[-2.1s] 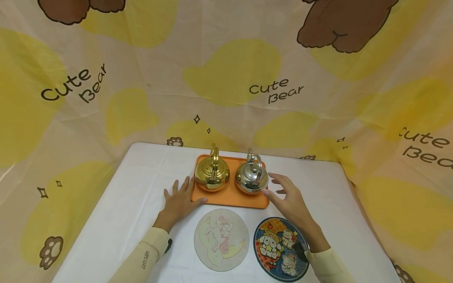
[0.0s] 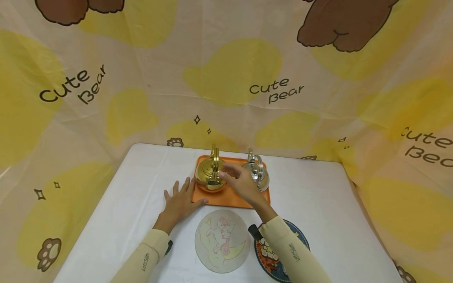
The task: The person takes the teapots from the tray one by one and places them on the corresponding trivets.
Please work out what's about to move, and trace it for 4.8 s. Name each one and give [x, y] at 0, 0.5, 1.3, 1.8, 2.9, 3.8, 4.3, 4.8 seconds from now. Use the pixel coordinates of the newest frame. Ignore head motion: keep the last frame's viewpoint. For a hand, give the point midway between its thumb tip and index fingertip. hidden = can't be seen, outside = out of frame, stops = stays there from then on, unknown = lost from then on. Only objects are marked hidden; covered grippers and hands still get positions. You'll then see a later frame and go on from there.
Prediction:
gold teapot: [212, 173] [212, 173] [212, 173] [212, 174] [213, 176] [216, 194] [218, 203] [221, 216]
right hand: [217, 169] [212, 165] [212, 163] [212, 164] [214, 167] [217, 184] [221, 194] [223, 206]

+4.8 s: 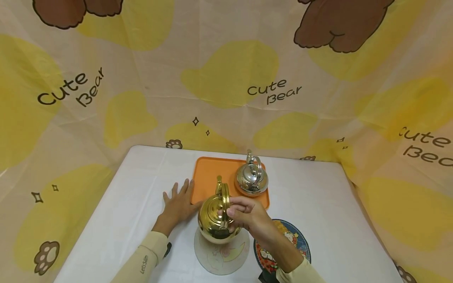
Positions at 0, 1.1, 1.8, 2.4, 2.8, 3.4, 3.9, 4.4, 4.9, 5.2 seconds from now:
gold teapot: [219, 217] [223, 234] stops
right hand: [222, 207] [224, 226] [225, 232] [225, 238] [227, 240] [242, 220] [253, 194] [257, 182] [260, 173] [262, 170]

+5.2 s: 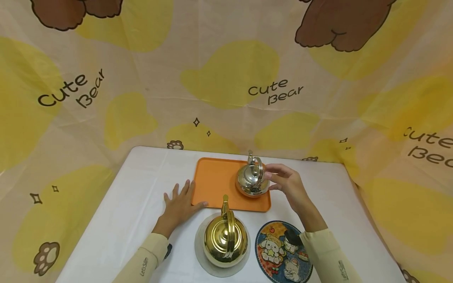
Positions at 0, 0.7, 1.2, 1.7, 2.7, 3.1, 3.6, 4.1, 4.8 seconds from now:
silver teapot: [253, 178] [253, 178] [252, 179] [252, 179] [252, 179] [253, 179] [259, 186] [269, 196] [278, 213]
right hand: [263, 171] [259, 168] [258, 168] [257, 169] [257, 168] [259, 168] [267, 175] [277, 186] [288, 204]

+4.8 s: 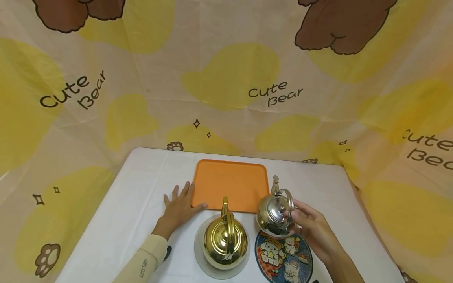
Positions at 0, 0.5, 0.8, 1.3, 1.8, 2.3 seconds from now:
silver teapot: [277, 214] [282, 227] [284, 234] [288, 241] [287, 245] [287, 246]
right hand: [287, 206] [293, 219] [297, 227] [302, 239] [300, 244] [301, 247]

